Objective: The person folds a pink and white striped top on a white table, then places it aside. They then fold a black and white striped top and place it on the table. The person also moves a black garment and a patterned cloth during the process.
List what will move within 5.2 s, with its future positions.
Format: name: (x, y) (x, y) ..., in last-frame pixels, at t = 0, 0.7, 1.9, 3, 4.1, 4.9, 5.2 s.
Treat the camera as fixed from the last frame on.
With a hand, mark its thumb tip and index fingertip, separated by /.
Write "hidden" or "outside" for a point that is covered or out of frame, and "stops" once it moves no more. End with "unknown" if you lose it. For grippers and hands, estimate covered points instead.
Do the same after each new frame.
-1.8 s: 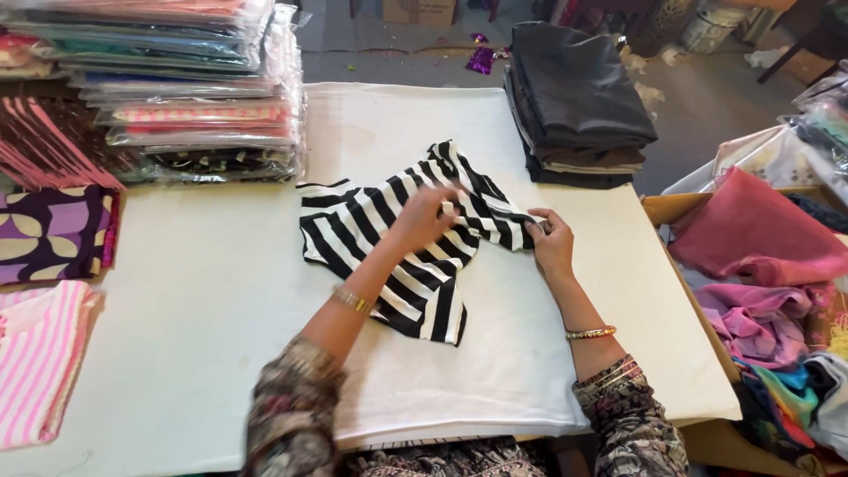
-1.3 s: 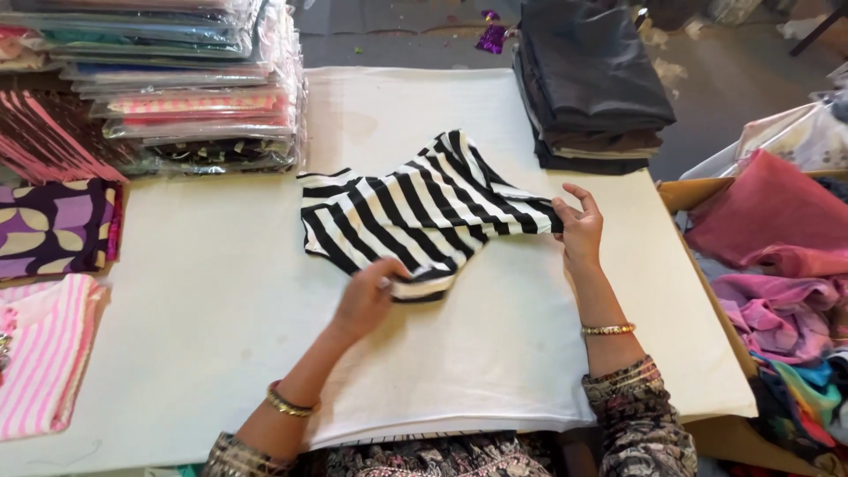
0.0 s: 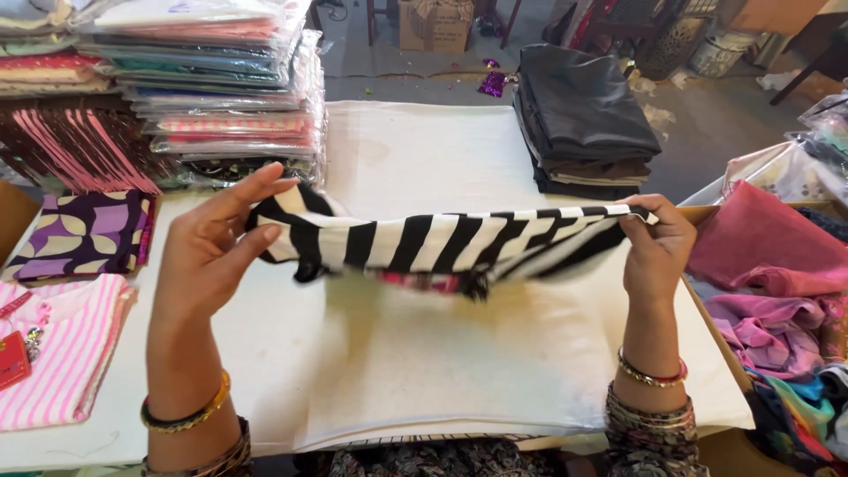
black and white striped top: (437, 248) (446, 121) (425, 227) (426, 231) (422, 244) stops
left hand: (280, 228)/(275, 166) (306, 131)/(308, 84) (352, 244)/(340, 234) (336, 290)/(341, 237) (345, 269)/(342, 251) (370, 235)/(360, 211) (354, 193)/(338, 169)
right hand: (618, 214)/(623, 203) (605, 143)/(603, 140) (527, 253)/(529, 243) (521, 271)/(519, 257) (510, 280)/(507, 253) (504, 240)/(502, 217) (488, 188)/(492, 164)

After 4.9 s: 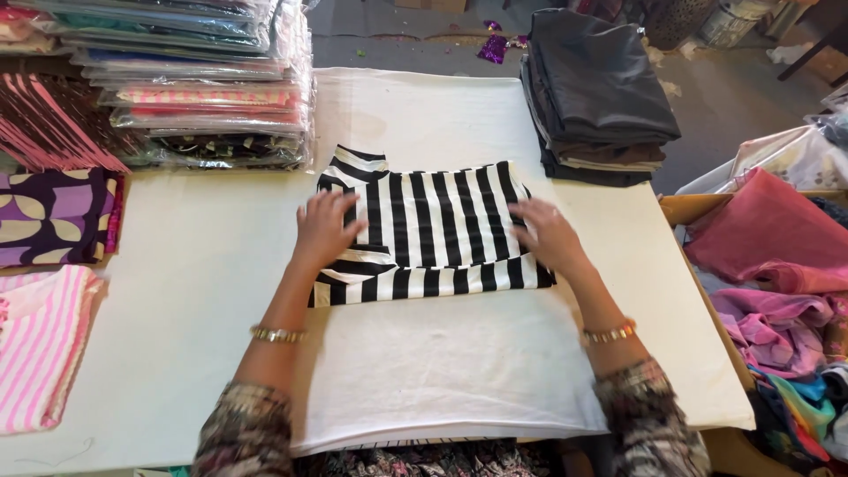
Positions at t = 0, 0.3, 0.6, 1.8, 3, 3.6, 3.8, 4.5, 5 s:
black and white striped top: (432, 232) (428, 229) (426, 240) (426, 242) (427, 244) (425, 259) stops
left hand: (366, 222)/(355, 195) (347, 173)/(331, 146) (351, 181)/(331, 150) (336, 174)/(347, 154) (329, 164)/(324, 161) (323, 214)/(323, 206) (323, 239)/(325, 230) (315, 220)/(304, 211) (309, 221)/(297, 222)
right hand: (511, 231)/(510, 206) (494, 172)/(500, 146) (505, 180)/(499, 152) (502, 178)/(503, 171) (507, 169)/(509, 165) (521, 203)/(518, 199) (524, 224)/(520, 221) (520, 206)/(518, 194) (510, 217)/(520, 212)

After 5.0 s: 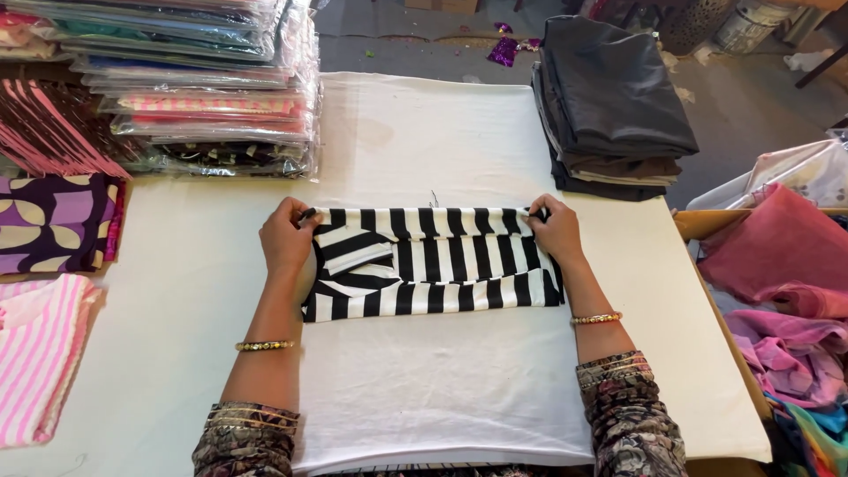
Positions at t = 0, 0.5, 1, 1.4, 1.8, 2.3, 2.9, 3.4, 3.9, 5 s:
black and white striped top: (432, 262) (433, 257) (436, 259) (433, 261) (426, 257) (427, 256) (390, 259) (361, 264) (367, 265) (463, 255)
left hand: (322, 218)/(310, 220) (401, 255)/(392, 217) (405, 270)/(397, 226) (489, 277)/(490, 250) (556, 325)/(555, 307) (545, 303)/(561, 286) (428, 298)/(429, 293) (316, 309)/(307, 298) (333, 300)/(310, 297) (404, 291)/(432, 279)
right hand: (522, 218)/(532, 213) (472, 245)/(479, 206) (527, 220)/(538, 198) (523, 224)/(542, 207) (515, 222)/(533, 201) (526, 202)/(535, 189) (456, 200)/(436, 193) (328, 210)/(321, 203) (351, 210)/(334, 201) (531, 303)/(517, 291)

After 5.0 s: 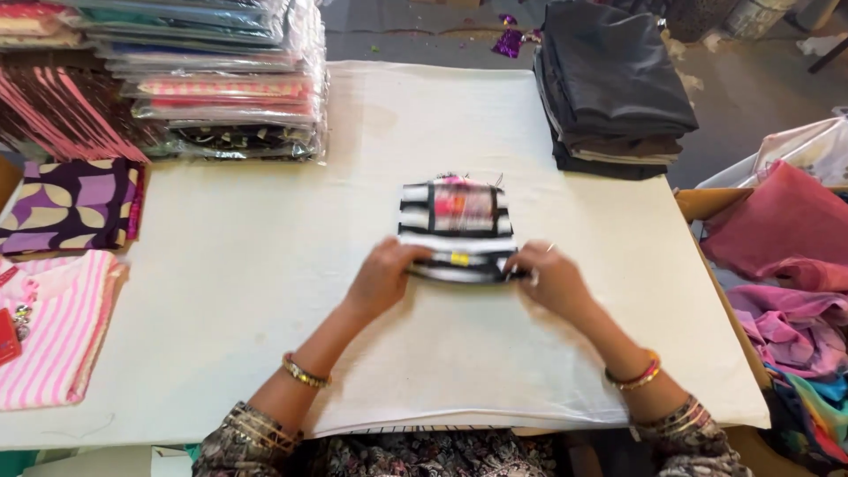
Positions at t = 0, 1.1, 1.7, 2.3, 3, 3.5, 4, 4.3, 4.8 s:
black and white striped top: (457, 231) (457, 243) (456, 245) (458, 246) (457, 244) (458, 248) (455, 250) (452, 253) (444, 239)
left hand: (400, 266)/(426, 253) (406, 196)/(401, 181) (417, 198)/(402, 171) (412, 198)/(410, 174) (449, 228)/(447, 197) (443, 221)/(428, 187) (459, 261)/(450, 222) (441, 310)/(444, 264) (403, 372)/(407, 317)
right hand: (524, 277)/(511, 266) (499, 195)/(507, 177) (497, 188)/(511, 171) (499, 189)/(509, 172) (454, 230)/(453, 192) (485, 210)/(497, 175) (461, 250)/(462, 211) (474, 281)/(473, 240) (476, 327)/(470, 271)

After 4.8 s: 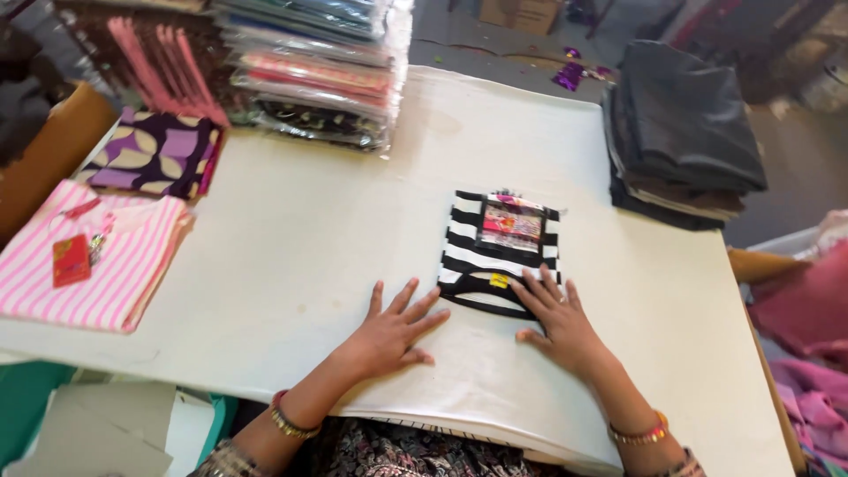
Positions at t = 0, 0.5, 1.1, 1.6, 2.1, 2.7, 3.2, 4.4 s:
grey cardboard sheets: (103, 427) (103, 427) (103, 427) (103, 427) (103, 427) (18, 427) (65, 438) (62, 472)
left hand: (436, 363)/(447, 312) (310, 351)/(327, 322) unknown
right hand: (513, 334)/(516, 279) (556, 354)/(556, 309) (590, 291)/(583, 282) (599, 272)/(596, 262) (593, 276)/(590, 264) (590, 254)/(589, 243) (594, 244)/(594, 238) (603, 252)/(604, 244)

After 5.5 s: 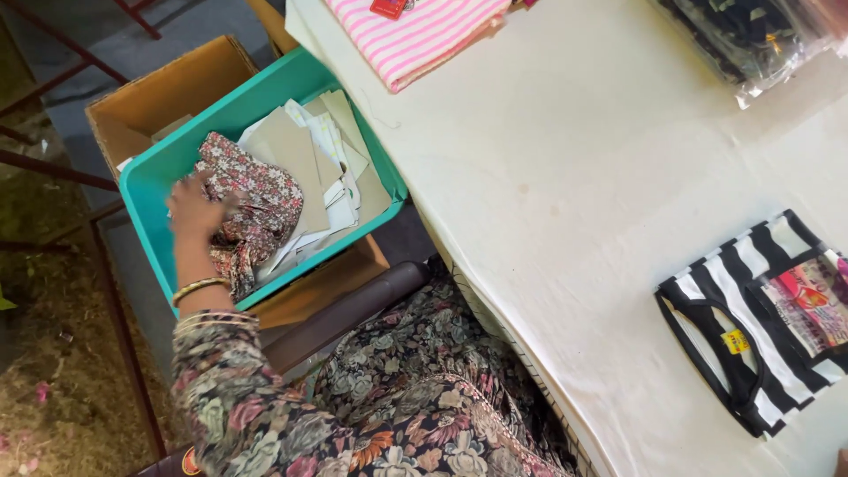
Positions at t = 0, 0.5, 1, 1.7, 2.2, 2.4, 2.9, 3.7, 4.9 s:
black and white striped top: (766, 322) (766, 322) (766, 322) (773, 366) (738, 351) (738, 351) (756, 357) (775, 368) (471, 26)
floral patterned cloth: (246, 208) (321, 166) (361, 184) stops
left hand: (243, 199)/(208, 172) (370, 186)/(380, 164) (275, 156)/(276, 149) (761, 358)/(816, 341) (759, 293)/(762, 240) (757, 298)/(758, 271) (715, 320)/(739, 304) (716, 333)/(778, 292) (423, 8)/outside

